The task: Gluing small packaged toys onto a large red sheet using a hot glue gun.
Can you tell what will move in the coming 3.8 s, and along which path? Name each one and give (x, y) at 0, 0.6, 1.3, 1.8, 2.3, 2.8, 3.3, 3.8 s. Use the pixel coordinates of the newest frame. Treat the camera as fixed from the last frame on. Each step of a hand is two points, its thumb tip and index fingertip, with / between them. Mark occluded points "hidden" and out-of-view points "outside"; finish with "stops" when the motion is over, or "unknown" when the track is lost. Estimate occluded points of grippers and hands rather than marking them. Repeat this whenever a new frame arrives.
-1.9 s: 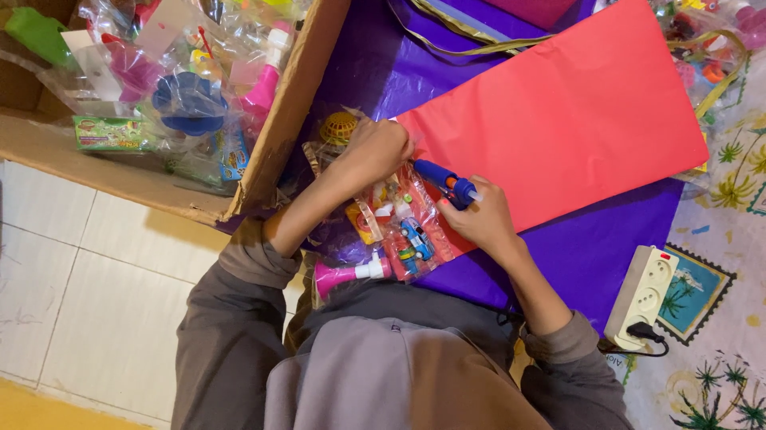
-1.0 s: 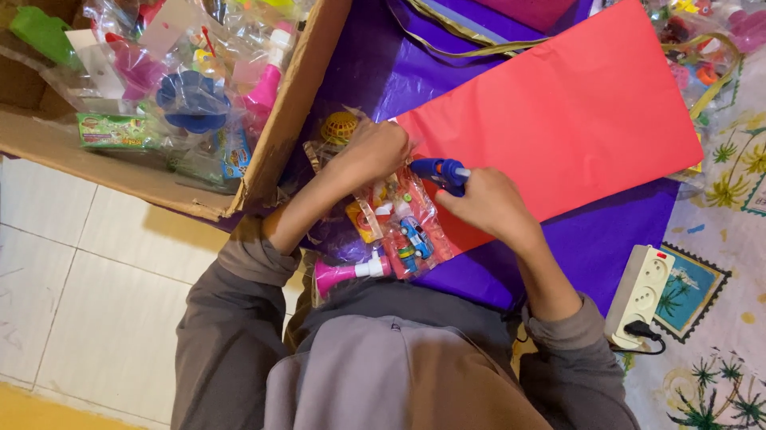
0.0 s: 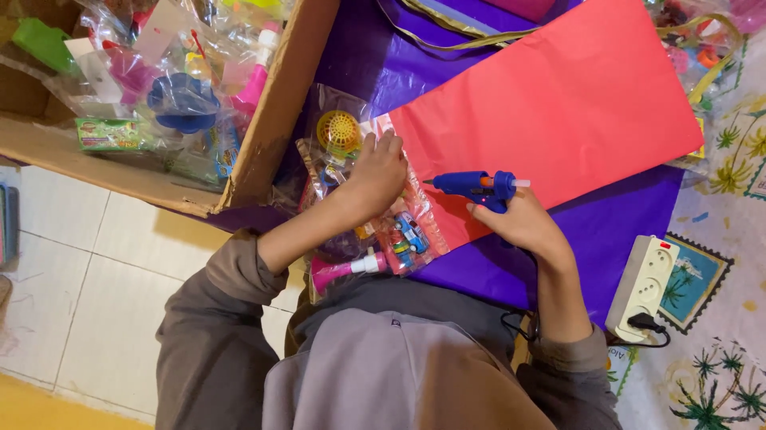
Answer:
blue hot glue gun: (476, 185) (482, 188) (481, 184) (484, 182) (484, 182) (478, 192) (453, 196) (443, 185)
right hand: (465, 207)/(486, 216) (474, 212)/(486, 217) (468, 208)/(480, 213) (467, 204)/(478, 211) (468, 203)/(482, 214) (468, 213)/(478, 215) (449, 214)/(463, 216) (436, 207)/(458, 214)

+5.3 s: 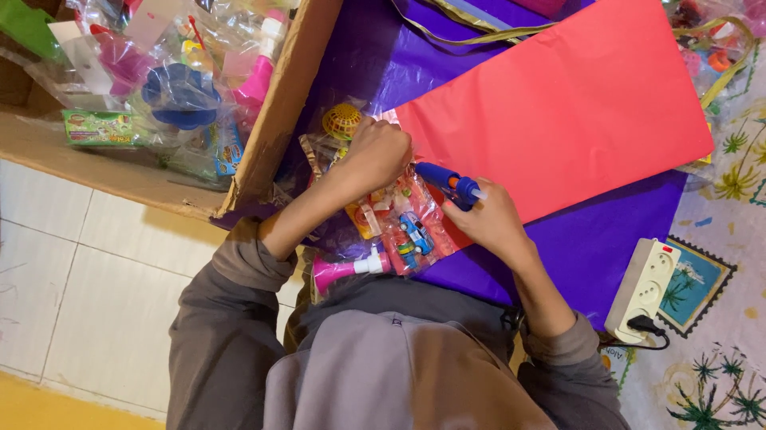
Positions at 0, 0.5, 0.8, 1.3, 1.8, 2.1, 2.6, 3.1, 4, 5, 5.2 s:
blue hot glue gun: (449, 183) (450, 182) (450, 182) (448, 176) (474, 183) (489, 192) (484, 193) (466, 195) (458, 189) stops
left hand: (404, 156)/(397, 155) (404, 156)/(397, 156) (403, 157)/(397, 156) (403, 160)/(398, 161) (404, 172)/(401, 166) (404, 176)/(404, 162) (398, 177)/(404, 168) (405, 169)/(405, 163) stops
right hand: (441, 202)/(466, 210) (443, 203)/(467, 210) (443, 203)/(470, 209) (448, 199)/(477, 206) (467, 208)/(495, 213) (479, 213)/(510, 226) (474, 211)/(500, 227) (457, 214)/(478, 222) (449, 209)/(477, 221) stops

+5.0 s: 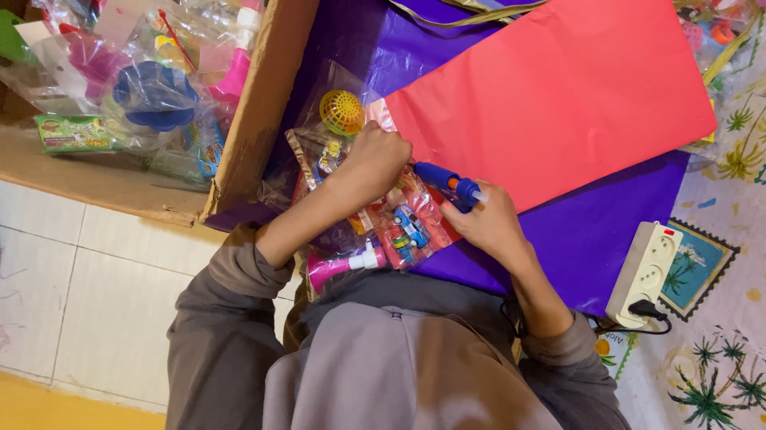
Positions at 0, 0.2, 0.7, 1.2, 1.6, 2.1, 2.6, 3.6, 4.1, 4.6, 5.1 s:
blue hot glue gun: (448, 184) (448, 184) (446, 183) (445, 185) (437, 181) (460, 179) (470, 177) (460, 203) (436, 201) (432, 199) (457, 196)
right hand: (439, 203)/(469, 217) (439, 203)/(469, 218) (443, 204)/(472, 218) (443, 205)/(473, 219) (442, 200)/(473, 213) (466, 198)/(482, 187) (467, 186)/(466, 178) (452, 220)/(461, 217) (440, 219)/(448, 210) (438, 222)/(445, 205) (456, 213)/(467, 208)

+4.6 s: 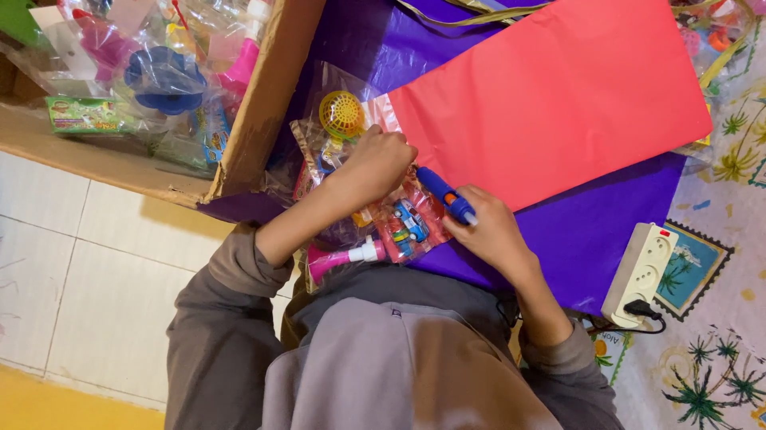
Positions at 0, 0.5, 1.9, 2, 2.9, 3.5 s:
blue hot glue gun: (445, 195) (472, 191) (528, 187) (490, 208) (485, 243) (485, 243)
yellow basket toy in clear packet: (341, 115) (342, 114) (339, 110) (339, 110) (370, 132) (370, 138)
left hand: (399, 166)/(402, 161) (402, 173)/(406, 168) (401, 173)/(400, 155) (395, 162)/(391, 142) (378, 100)/(368, 78) (340, 108)/(346, 86)
right hand: (445, 220)/(452, 204) (464, 211)/(474, 207) (494, 226)/(507, 176) (490, 238)/(486, 197) (519, 256)/(519, 211) (415, 167)/(408, 146)

